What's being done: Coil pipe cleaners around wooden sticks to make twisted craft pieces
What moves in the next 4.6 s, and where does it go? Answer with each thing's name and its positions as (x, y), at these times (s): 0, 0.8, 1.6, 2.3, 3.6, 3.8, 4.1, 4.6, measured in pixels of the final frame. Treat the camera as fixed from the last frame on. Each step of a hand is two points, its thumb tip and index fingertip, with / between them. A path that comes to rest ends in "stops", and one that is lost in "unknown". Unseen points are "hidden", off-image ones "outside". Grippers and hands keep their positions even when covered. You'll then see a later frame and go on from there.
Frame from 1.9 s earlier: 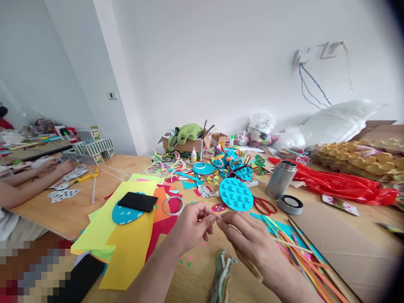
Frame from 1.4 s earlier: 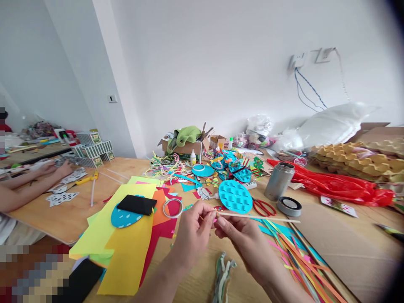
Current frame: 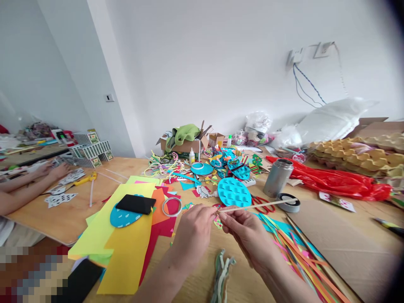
thin wooden stick: (254, 206) (249, 206) (251, 204) (252, 202) (248, 200) (249, 200) (249, 198) (245, 200)
left hand: (212, 215)/(219, 213) (214, 216)/(216, 225) (219, 221)/(221, 210) (214, 219)/(224, 221) (214, 220)/(222, 220) (217, 221)/(224, 222) (221, 223)/(224, 228) (215, 218)/(219, 219)
right hand: (220, 214)/(218, 217) (217, 218)/(217, 222) (220, 216)/(220, 221) (221, 217)/(222, 219) (221, 217)/(228, 229) (222, 219)/(228, 229) (222, 220)/(223, 227) (224, 212)/(222, 224)

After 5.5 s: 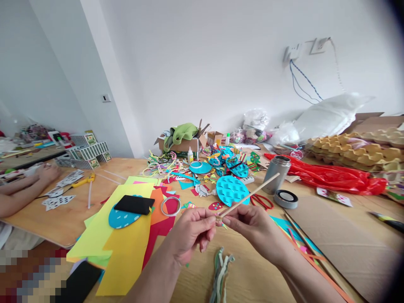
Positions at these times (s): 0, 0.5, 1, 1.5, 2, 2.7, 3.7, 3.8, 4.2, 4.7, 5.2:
thin wooden stick: (246, 198) (245, 198) (243, 194) (240, 196) (238, 196) (239, 194) (238, 195) (239, 195) (242, 198) (234, 195) (234, 200)
tan pipe cleaner: (218, 221) (216, 219) (217, 214) (220, 221) (219, 222) (216, 213) (219, 222) (219, 219) (218, 216) (218, 216) (220, 229)
left hand: (218, 217)/(219, 225) (224, 224)/(222, 219) (211, 217)/(217, 217) (221, 220)/(224, 229) (219, 221)/(224, 229) (209, 215)/(213, 215) (219, 219)/(222, 226) (220, 217)/(221, 219) (217, 220)/(222, 215) (216, 218)/(221, 220) (223, 231)/(226, 240)
right hand: (222, 217)/(222, 224) (221, 213)/(222, 223) (220, 214)/(221, 223) (224, 217)/(226, 226) (223, 217)/(223, 225) (221, 213)/(222, 223) (226, 216)/(226, 225) (225, 215)/(224, 223) (221, 216)/(222, 224) (224, 214)/(227, 225) (228, 221)/(227, 231)

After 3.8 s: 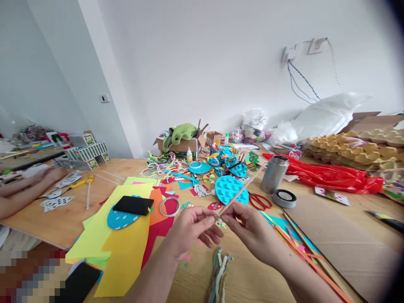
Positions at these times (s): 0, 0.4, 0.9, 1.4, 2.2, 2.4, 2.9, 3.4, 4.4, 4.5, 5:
thin wooden stick: (237, 194) (241, 198) (232, 194) (232, 200) (240, 196) (236, 196) (238, 203) (236, 202) (243, 204) (243, 204) (244, 199)
tan pipe cleaner: (217, 219) (217, 216) (216, 216) (218, 229) (217, 216) (218, 218) (222, 230) (219, 221) (223, 231) (222, 234) (221, 220)
left hand: (218, 217)/(219, 219) (216, 220)/(220, 215) (214, 218)/(220, 220) (221, 231)/(224, 240) (216, 220)/(220, 219) (218, 220)/(223, 221) (224, 232)/(229, 244) (226, 227)/(226, 221) (222, 232)/(230, 244) (222, 236)/(230, 250) (223, 225)/(228, 224)
right hand: (223, 215)/(222, 223) (219, 216)/(220, 224) (222, 214)/(225, 225) (226, 221)/(225, 231) (222, 215)/(222, 223) (223, 215)/(226, 225) (229, 223)/(232, 234) (222, 216)/(224, 226) (228, 224)/(232, 235) (228, 228)/(233, 239) (224, 216)/(225, 226)

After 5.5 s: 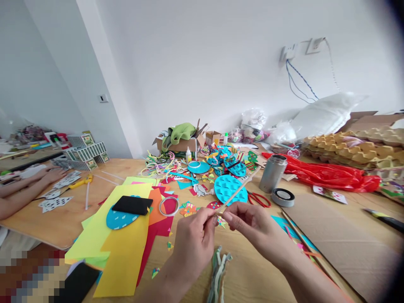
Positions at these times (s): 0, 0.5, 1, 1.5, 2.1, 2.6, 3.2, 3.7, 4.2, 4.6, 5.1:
thin wooden stick: (235, 195) (238, 196) (231, 197) (229, 197) (225, 196) (223, 197) (220, 197) (223, 198) (222, 196) (226, 194) (229, 194)
tan pipe cleaner: (218, 215) (219, 221) (214, 230) (216, 217) (216, 216) (215, 217) (215, 219) (217, 218) (216, 214) (218, 214) (219, 214)
left hand: (216, 220)/(221, 216) (218, 218)/(225, 225) (219, 221)/(227, 228) (219, 214)/(222, 218) (219, 215)/(217, 220) (216, 216)/(212, 218) (215, 217)/(214, 219) (219, 218)/(214, 221) (220, 214)/(214, 225) (221, 215)/(217, 226) (224, 216)/(219, 228)

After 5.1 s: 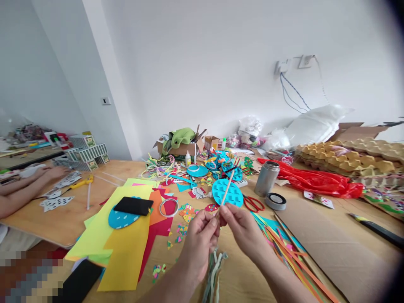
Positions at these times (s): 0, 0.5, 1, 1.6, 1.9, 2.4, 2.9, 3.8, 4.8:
thin wooden stick: (225, 197) (230, 196) (230, 199) (224, 196) (228, 197) (232, 204) (234, 204) (247, 249) (239, 265)
tan pipe cleaner: (217, 215) (218, 217) (219, 219) (216, 217) (217, 231) (218, 233) (221, 242) (213, 228) (206, 226)
left hand: (221, 217)/(216, 228) (223, 218)/(220, 230) (224, 220)/(222, 232) (222, 218)/(220, 229) (220, 216)/(227, 224) (227, 225)/(230, 231) (230, 229)/(233, 239) (218, 216)/(217, 219) (214, 212)/(216, 216)
right hand: (219, 209)/(221, 226) (219, 211)/(226, 227) (219, 212)/(227, 228) (217, 213)/(224, 227) (220, 209)/(227, 221) (224, 205)/(222, 218) (225, 206)/(228, 223) (235, 244)/(252, 255) (205, 225)/(208, 239)

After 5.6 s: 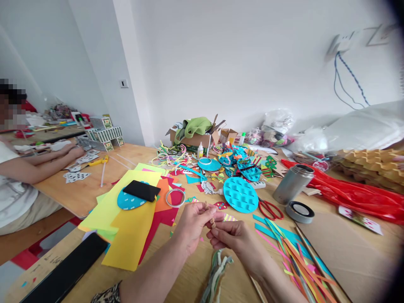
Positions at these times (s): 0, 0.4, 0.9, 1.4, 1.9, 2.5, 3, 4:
tan pipe cleaner: (211, 221) (209, 222) (209, 219) (207, 221) (207, 222) (208, 222) (210, 221) (225, 221)
left hand: (218, 206)/(219, 212) (217, 204)/(214, 207) (213, 201)/(211, 203) (216, 203)/(213, 205) (216, 205)/(214, 206) (216, 203)/(212, 202) (215, 204)/(214, 206) (234, 230)/(232, 234)
right hand: (210, 229)/(206, 236) (207, 232)/(204, 237) (213, 222)/(210, 234) (208, 229)/(209, 231) (207, 235)/(211, 236) (207, 232)/(210, 235) (210, 230)/(211, 230) (226, 215)/(231, 230)

